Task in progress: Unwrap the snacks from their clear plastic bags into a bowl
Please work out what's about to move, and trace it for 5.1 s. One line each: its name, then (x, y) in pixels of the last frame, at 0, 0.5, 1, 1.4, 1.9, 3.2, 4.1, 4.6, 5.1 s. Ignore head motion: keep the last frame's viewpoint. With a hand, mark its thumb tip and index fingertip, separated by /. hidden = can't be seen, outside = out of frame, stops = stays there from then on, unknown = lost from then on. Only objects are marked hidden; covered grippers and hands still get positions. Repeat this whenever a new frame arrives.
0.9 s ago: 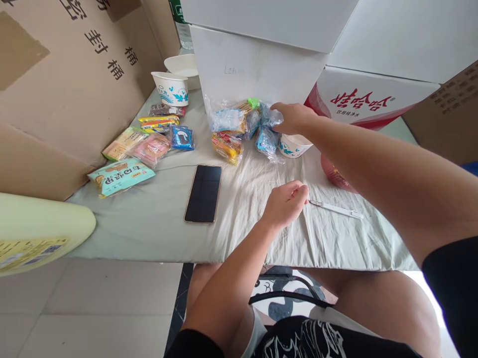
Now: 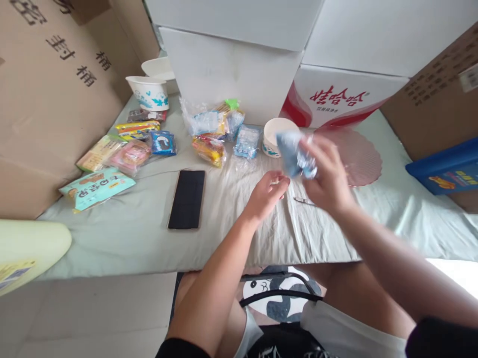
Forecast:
clear plastic wrap: (297, 155) (316, 187) (311, 191) (274, 173) (294, 185) (301, 203) (300, 197) (312, 196) (311, 203)
blue snack packets: (292, 153) (306, 183) (305, 190) (273, 174) (289, 185) (298, 205) (299, 199) (310, 197) (307, 200)
white utility knife: (305, 202) (305, 202) (305, 202) (300, 198) (292, 206) (322, 203) stops
left hand: (290, 181)/(285, 179) (303, 191)/(293, 178) (303, 197)/(282, 171) (277, 178)/(255, 160) (287, 196)/(278, 172) (285, 202)/(280, 188) (265, 191)/(263, 184) (269, 189)/(267, 189) (273, 212)/(277, 217)
right hand: (298, 166)/(288, 138) (305, 208)/(314, 179) (312, 197)/(313, 184) (312, 198)/(309, 196) (304, 204)/(310, 204) (304, 210)/(298, 192) (309, 205)/(310, 193) (345, 205)/(339, 209) (321, 217)/(318, 227)

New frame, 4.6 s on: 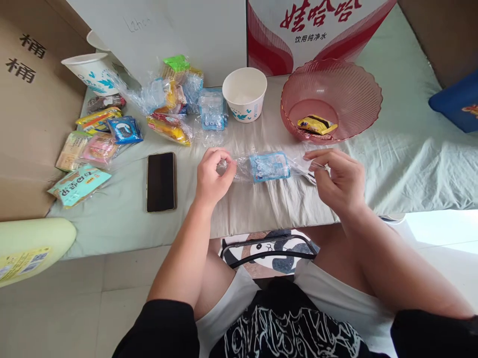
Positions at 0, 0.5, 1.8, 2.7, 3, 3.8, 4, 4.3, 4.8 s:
clear plastic wrap: (263, 166) (265, 174) (256, 184) (260, 187) (263, 186) (253, 195) (262, 181) (276, 168) (260, 170)
blue snack packets: (269, 166) (271, 170) (267, 176) (380, 80) (343, 117) stops
left hand: (234, 164)/(232, 164) (236, 188)/(239, 193) (235, 147)/(228, 157) (230, 151)/(224, 162) (232, 152)/(227, 162) (230, 154)/(224, 163) (217, 145)/(211, 154) (241, 161)/(230, 151) (227, 152)/(222, 154)
right hand: (316, 169)/(308, 175) (293, 186)/(294, 195) (271, 185)/(260, 166) (360, 96)/(393, 73) (334, 100)/(358, 91) (280, 170)/(288, 172) (302, 148)/(306, 153) (319, 143)/(321, 142) (298, 161)/(300, 156)

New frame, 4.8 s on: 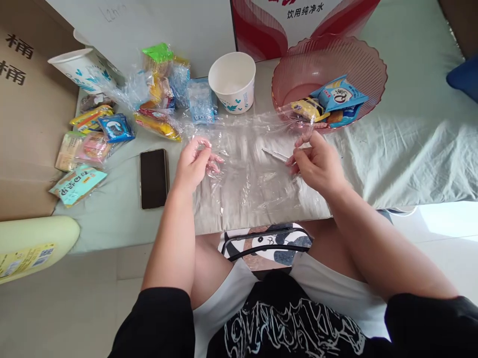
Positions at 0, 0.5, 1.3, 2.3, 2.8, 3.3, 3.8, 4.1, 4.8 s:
clear plastic wrap: (250, 164) (254, 160) (264, 158) (254, 168) (253, 165) (276, 209) (275, 221) (258, 168) (262, 184)
left hand: (215, 147)/(211, 148) (213, 151)/(211, 150) (216, 178)/(234, 162) (198, 145)/(194, 143) (189, 151)/(191, 144) (188, 156)/(194, 137) (210, 172)/(225, 136) (202, 146)/(243, 142) (240, 168)/(242, 171)
right hand: (291, 153)/(292, 148) (304, 148)/(306, 153) (308, 148)/(327, 157) (309, 145)/(326, 157) (334, 132)/(331, 126) (373, 134)/(334, 118) (254, 202)/(252, 187) (262, 170)/(274, 172) (280, 164)/(287, 170)

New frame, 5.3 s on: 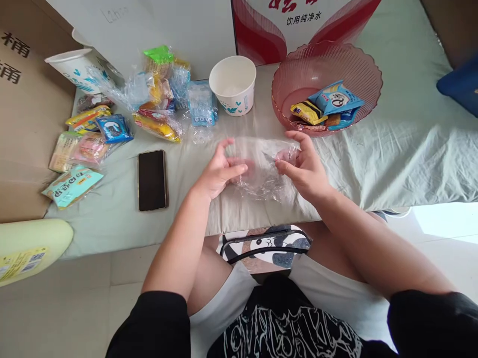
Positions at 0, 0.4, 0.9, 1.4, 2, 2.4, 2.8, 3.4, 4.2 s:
clear plastic wrap: (261, 169) (258, 166) (257, 165) (263, 161) (256, 160) (229, 48) (231, 76) (233, 102) (233, 102)
clear plastic wrap: (202, 107) (202, 107) (202, 107) (202, 107) (202, 107) (202, 107) (202, 107) (202, 119) (218, 145)
blue snack packets: (202, 103) (202, 103) (202, 103) (202, 103) (202, 103) (202, 103) (202, 103) (202, 115) (195, 135)
left hand: (249, 167)/(240, 148) (246, 162)/(242, 158) (242, 166)/(235, 161) (266, 173)/(256, 152) (262, 166)/(244, 159) (218, 82)/(217, 73) (235, 59)/(234, 66) (195, 107)/(198, 88) (191, 133)/(181, 120)
right hand: (271, 163)/(281, 139) (269, 163)/(277, 161) (277, 161)/(286, 154) (274, 166)/(275, 166) (264, 159)/(267, 151) (264, 155)/(260, 158) (268, 152)/(262, 155) (264, 158)/(255, 160) (258, 167)/(247, 154)

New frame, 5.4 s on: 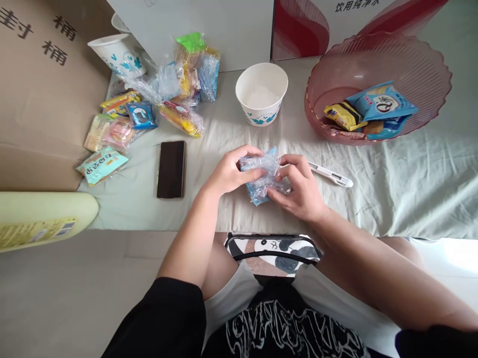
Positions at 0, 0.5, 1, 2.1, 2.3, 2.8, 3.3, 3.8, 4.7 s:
white utility knife: (329, 174) (329, 174) (306, 163) (294, 172) (294, 173) (314, 156) (318, 161) stops
clear plastic wrap: (265, 175) (279, 170) hidden (280, 150) (245, 133) (279, 175) (266, 158) (275, 160) (268, 182)
blue snack packets: (261, 176) (275, 171) hidden (274, 148) (239, 132) (272, 172) (271, 157) (268, 163) (281, 171)
left hand: (269, 172)/(261, 160) (279, 189)/(276, 154) unknown
right hand: (266, 187)/(272, 180) (275, 174)/(278, 167) (306, 163)/(302, 155) (287, 177)/(293, 173) (292, 176)/(292, 171) (315, 163)/(308, 152) (336, 156)/(325, 151) (298, 172)/(290, 167) (293, 163)/(276, 165)

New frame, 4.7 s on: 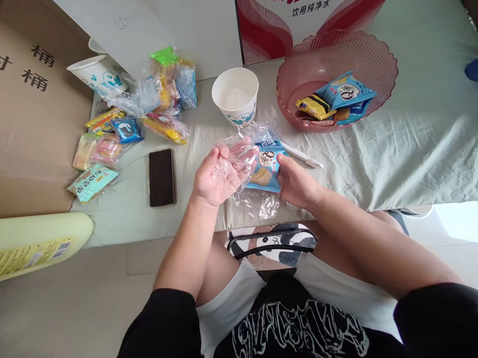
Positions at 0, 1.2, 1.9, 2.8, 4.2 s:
clear plastic wrap: (246, 174) (241, 166) (260, 207) (254, 177) (276, 186)
blue snack packets: (264, 165) (349, 91) stops
left hand: (217, 139)/(230, 161) (175, 135)/(177, 145) (244, 161)/(235, 163) (217, 143)/(214, 143) (211, 145)/(200, 155)
right hand: (270, 155)/(258, 160) (362, 102)/(394, 75) (272, 184)/(269, 174) (289, 154)/(296, 153) (353, 134)/(326, 162)

